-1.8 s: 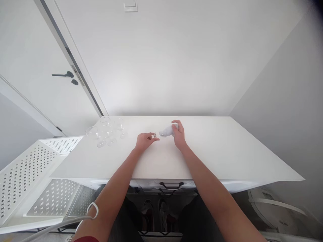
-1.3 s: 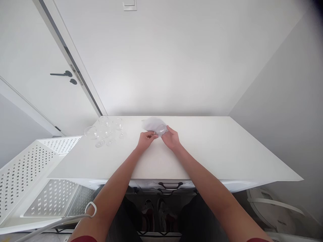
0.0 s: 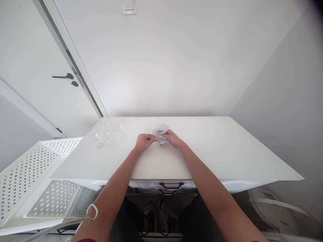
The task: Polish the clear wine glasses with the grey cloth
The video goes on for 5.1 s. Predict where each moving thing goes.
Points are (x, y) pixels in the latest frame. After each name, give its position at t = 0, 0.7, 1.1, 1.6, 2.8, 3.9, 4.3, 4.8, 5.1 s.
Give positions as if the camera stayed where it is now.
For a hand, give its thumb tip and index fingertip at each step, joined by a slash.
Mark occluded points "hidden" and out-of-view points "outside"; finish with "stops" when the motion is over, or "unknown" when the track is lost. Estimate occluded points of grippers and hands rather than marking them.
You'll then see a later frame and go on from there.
grey cloth: (160, 132) (164, 126) (156, 128) (158, 137) (158, 132) (171, 129) (167, 133) (163, 134) (160, 139)
clear wine glass: (160, 136) (157, 130) (154, 131) (157, 137) (159, 134) (160, 131) (162, 132) (159, 129) (157, 128)
left hand: (157, 139)/(154, 141) (154, 134)/(149, 139) (153, 134)/(148, 140) (158, 141)/(153, 143) (155, 136)/(149, 141) (157, 135)/(151, 140) (159, 135)/(153, 139) (156, 132)/(151, 138) (155, 131)/(150, 137)
right hand: (162, 135)/(158, 132) (161, 131)/(157, 131) (159, 134)/(152, 131) (160, 133)/(156, 137) (160, 132)/(157, 126) (173, 123)/(176, 118) (168, 126)/(172, 131) (167, 128)/(168, 128) (161, 132)/(163, 132)

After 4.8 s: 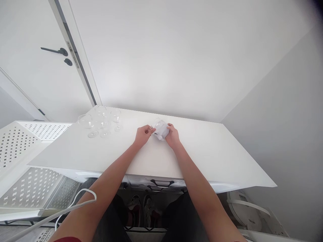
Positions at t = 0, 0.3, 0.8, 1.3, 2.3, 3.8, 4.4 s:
grey cloth: (161, 131) (158, 136) (159, 133) (154, 134) (154, 140) (155, 138) (153, 134)
clear wine glass: (158, 126) (157, 125) (155, 123) (155, 124) (153, 130) (152, 128) (149, 127)
left hand: (155, 129)/(148, 134) (154, 128)/(148, 133) (153, 126)/(149, 132) (155, 128)/(153, 131) (150, 125)/(153, 122) (149, 124)/(153, 121) (149, 123)/(151, 121)
right hand: (167, 126)/(167, 126) (160, 129)/(161, 129) (161, 129)/(163, 127) (161, 128)/(159, 132) (153, 139)/(154, 139) (154, 135)/(153, 136) (152, 133)/(155, 134)

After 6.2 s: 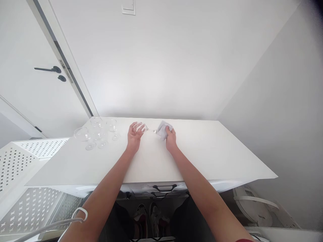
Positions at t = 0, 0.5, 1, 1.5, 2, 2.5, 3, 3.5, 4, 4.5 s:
grey cloth: (163, 130) (161, 132) (160, 134) (160, 130) (158, 133) (159, 135) (159, 138) stops
clear wine glass: (145, 128) (151, 132) stops
left hand: (141, 130)/(138, 124) (148, 133)/(144, 129) (150, 135)/(146, 129) (143, 130)/(144, 129) (146, 132)/(144, 129) (146, 131)/(146, 130) (149, 135)/(147, 130) (147, 133)/(145, 130) (144, 130)/(144, 130) (146, 130)/(146, 130)
right hand: (166, 126)/(164, 127) (167, 125)/(161, 127) (164, 126)/(159, 127) (162, 130)/(157, 127) (162, 127)/(157, 127) (162, 128)/(158, 132) (160, 130)/(159, 135) stops

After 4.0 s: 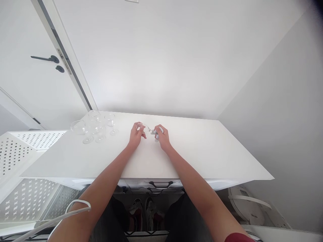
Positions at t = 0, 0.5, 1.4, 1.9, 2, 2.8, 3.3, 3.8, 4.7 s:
grey cloth: (156, 134) (156, 134) (157, 132) (164, 128) (157, 129) (161, 132) (147, 141) (188, 131) (190, 139)
clear wine glass: (147, 129) (148, 130) (149, 129) (150, 131) (152, 132) (142, 128) (145, 127) (194, 122) (196, 129)
left hand: (143, 127)/(143, 126) (145, 127)/(145, 127) (145, 128)/(145, 124) (146, 129)/(146, 124) (148, 130)/(148, 124) (142, 125)/(141, 120) (148, 129)/(146, 121) (138, 125)/(141, 128) (117, 133)/(114, 133)
right hand: (157, 127)/(156, 132) (157, 127)/(157, 133) (158, 127)/(159, 131) (171, 122)/(165, 124) (165, 123)/(159, 126) (160, 133)/(160, 131) (148, 144)/(141, 140) (189, 133)/(187, 129) (192, 140)/(188, 137)

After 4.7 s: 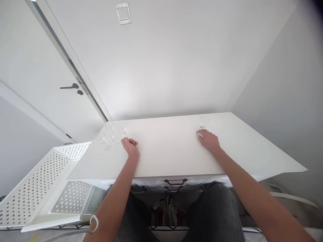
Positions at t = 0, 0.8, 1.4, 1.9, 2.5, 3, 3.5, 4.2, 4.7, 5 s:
grey cloth: (200, 135) (200, 139) (154, 134) (152, 136) (152, 135) (152, 134) (155, 132) (153, 135) stops
clear wine glass: (124, 133) (128, 131) (140, 129) (140, 132) (143, 133) (139, 133) (139, 131) (145, 131) (145, 133) (144, 134)
left hand: (130, 138)/(128, 139) (125, 131)/(131, 130) (145, 132)/(139, 130) (147, 132)/(139, 129) (151, 135)/(143, 130) (147, 132)/(138, 130) (143, 130)/(140, 127) (152, 135)/(151, 130) (152, 135)/(149, 130) (151, 134)/(148, 131)
right hand: (201, 136)/(198, 133) (201, 139)/(198, 134) (159, 128)/(161, 127) (155, 132)/(156, 130) (156, 131)/(156, 132) (155, 132)/(157, 134) (161, 127)/(161, 127) (157, 138)/(153, 124) (157, 137)/(154, 124) (160, 135)/(156, 124)

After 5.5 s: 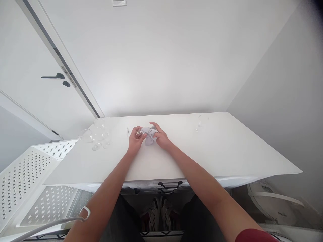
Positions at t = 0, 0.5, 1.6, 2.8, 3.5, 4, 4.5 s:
grey cloth: (149, 134) (150, 137) (162, 128) (151, 132) (152, 126) (150, 131) (154, 132)
clear wine glass: (138, 132) (140, 134) (147, 132) (151, 134) (151, 136) (148, 132) (153, 136)
left hand: (147, 134)/(143, 129) (149, 137)/(146, 130) (141, 131)/(144, 132) (151, 139)/(152, 145) (153, 142)/(152, 148) (148, 137)/(146, 144) (152, 142)/(152, 148)
right hand: (155, 137)/(151, 124) (157, 136)/(152, 124) (165, 122)/(164, 121) (153, 129)/(151, 125) (150, 134)/(150, 134) (156, 125)/(149, 123) (157, 125)/(153, 125)

